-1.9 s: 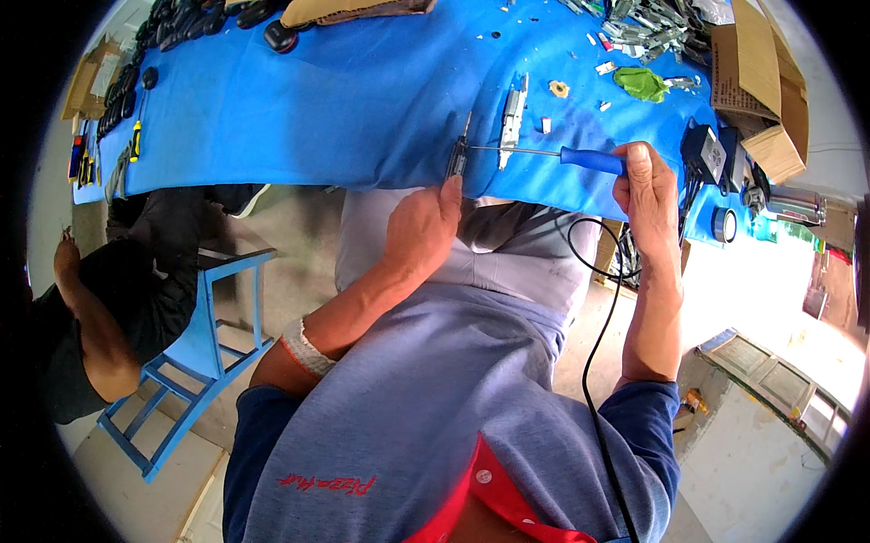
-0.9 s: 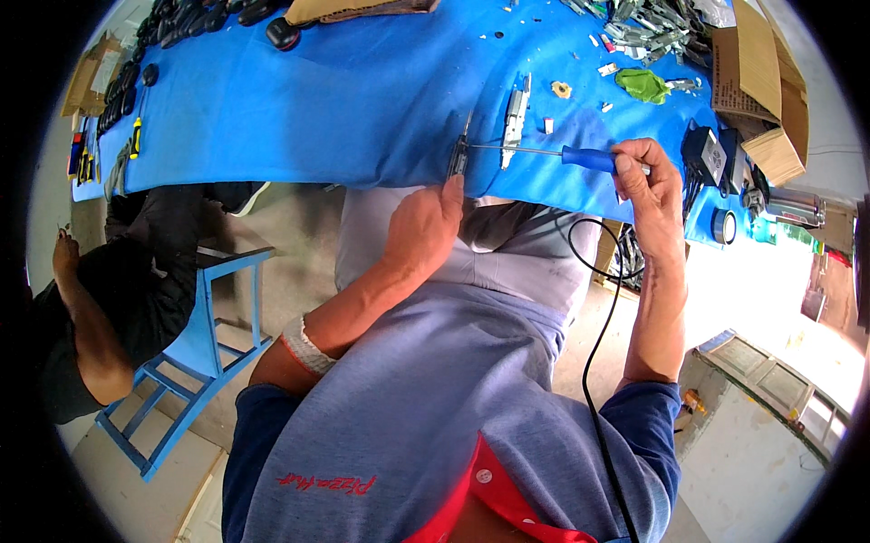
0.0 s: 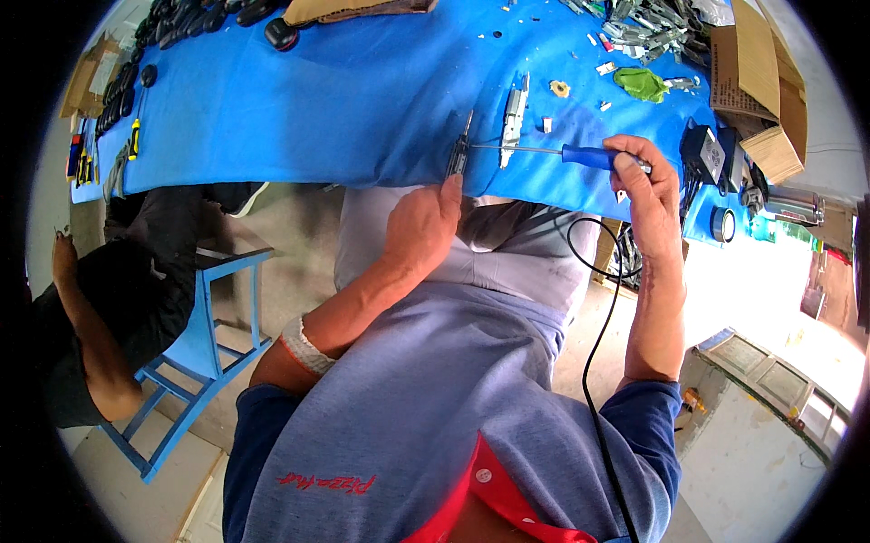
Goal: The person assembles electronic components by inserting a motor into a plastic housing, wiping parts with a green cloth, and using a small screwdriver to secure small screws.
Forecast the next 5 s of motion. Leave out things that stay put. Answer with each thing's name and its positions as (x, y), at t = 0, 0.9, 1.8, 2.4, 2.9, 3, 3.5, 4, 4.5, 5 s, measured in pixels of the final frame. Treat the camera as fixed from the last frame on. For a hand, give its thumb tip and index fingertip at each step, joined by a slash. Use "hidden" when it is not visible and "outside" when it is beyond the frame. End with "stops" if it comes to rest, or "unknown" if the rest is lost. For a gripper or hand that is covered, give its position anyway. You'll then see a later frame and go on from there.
right hand: (621, 151)/(609, 149) (622, 151)/(611, 153) (621, 153)/(609, 150) (619, 160)/(612, 152) (626, 151)/(613, 156) (622, 158)/(614, 155) (629, 155)/(612, 160) (633, 153)/(614, 168) (635, 151)/(612, 155) (622, 166)/(616, 158)

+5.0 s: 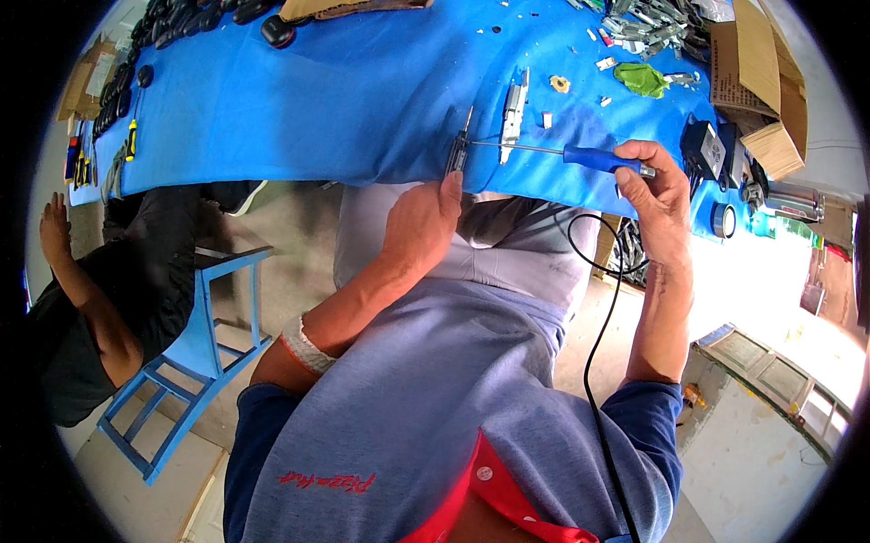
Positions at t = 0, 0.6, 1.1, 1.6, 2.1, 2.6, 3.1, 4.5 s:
right hand: (624, 162)/(617, 153) (627, 160)/(618, 158) (629, 157)/(612, 163) (633, 153)/(617, 149) (640, 151)/(617, 158) (635, 158)/(616, 152) (632, 160)/(616, 161) (625, 171)/(618, 156)

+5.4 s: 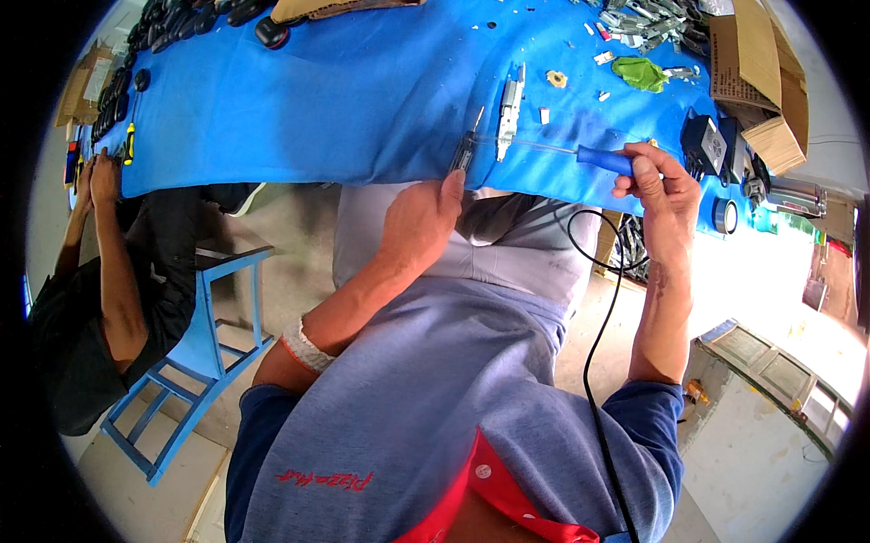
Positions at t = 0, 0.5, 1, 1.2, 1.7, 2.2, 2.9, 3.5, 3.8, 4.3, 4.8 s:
blue-handled screwdriver: (589, 156) (614, 134) (592, 110) (593, 111) (593, 111) (593, 111) (592, 110) (588, 184) (567, 180) (557, 178) (556, 178)
black key fob with metal blade: (466, 148) (468, 149) (471, 155) (477, 160) (479, 160) (482, 161) (464, 158) (441, 148) stops
left hand: (460, 175)/(446, 217) (460, 177)/(449, 215) (463, 183)/(446, 218) (467, 190)/(451, 222) (470, 195)/(455, 223) (462, 184)/(460, 224) (449, 184)/(442, 224) (428, 169)/(431, 214) stops
right hand: (639, 158)/(626, 146) (657, 150)/(644, 143) (614, 140)/(620, 133) (555, 160)/(553, 158) (497, 160)/(494, 165) (498, 157)/(499, 161) (603, 145)/(623, 134) (630, 198)/(620, 187) (608, 193)/(601, 182) (601, 189)/(590, 181) (594, 196)/(591, 181)

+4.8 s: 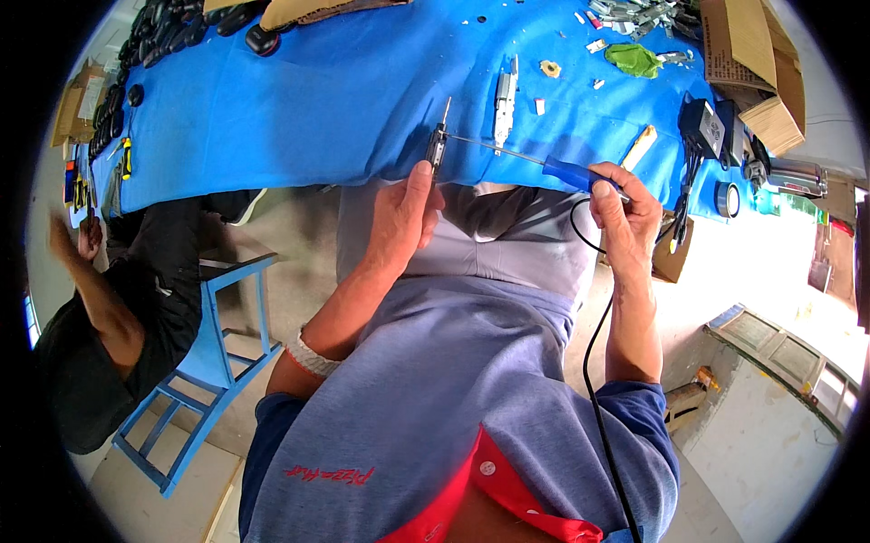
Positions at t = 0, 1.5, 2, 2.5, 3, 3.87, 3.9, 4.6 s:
blue-handled screwdriver: (556, 168) (562, 158) (562, 151) (561, 147) (559, 145) (561, 146) (561, 146) (599, 106)
right hand: (595, 184)/(592, 169) (630, 156)/(595, 155) (615, 152)/(596, 150) (610, 149)/(598, 145) (616, 142)/(594, 143) (604, 148)/(593, 140) (604, 149)/(592, 141) (625, 128)/(626, 117)

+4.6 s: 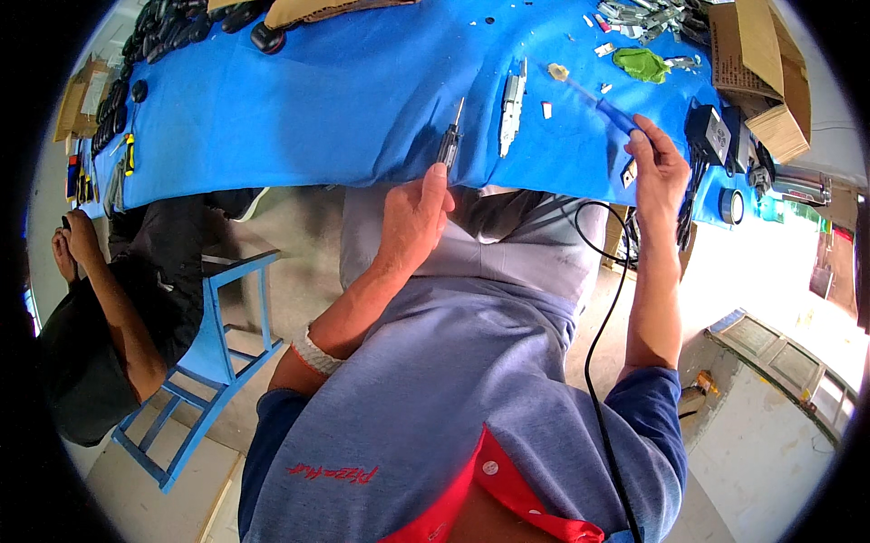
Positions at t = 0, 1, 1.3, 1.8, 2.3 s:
blue-handled screwdriver: (608, 111) (590, 101) stops
black key fob with metal blade: (449, 144) (471, 145) (475, 143) (478, 141) (470, 141)
left hand: (440, 168)/(444, 212) (458, 178)/(462, 218) (462, 175)/(466, 215) (466, 173)/(467, 212) (460, 173)/(458, 210)
right hand: (633, 134)/(634, 123) (488, 146)/(488, 150) (490, 140)/(491, 143) (494, 139)/(492, 143) (483, 137)/(487, 145)

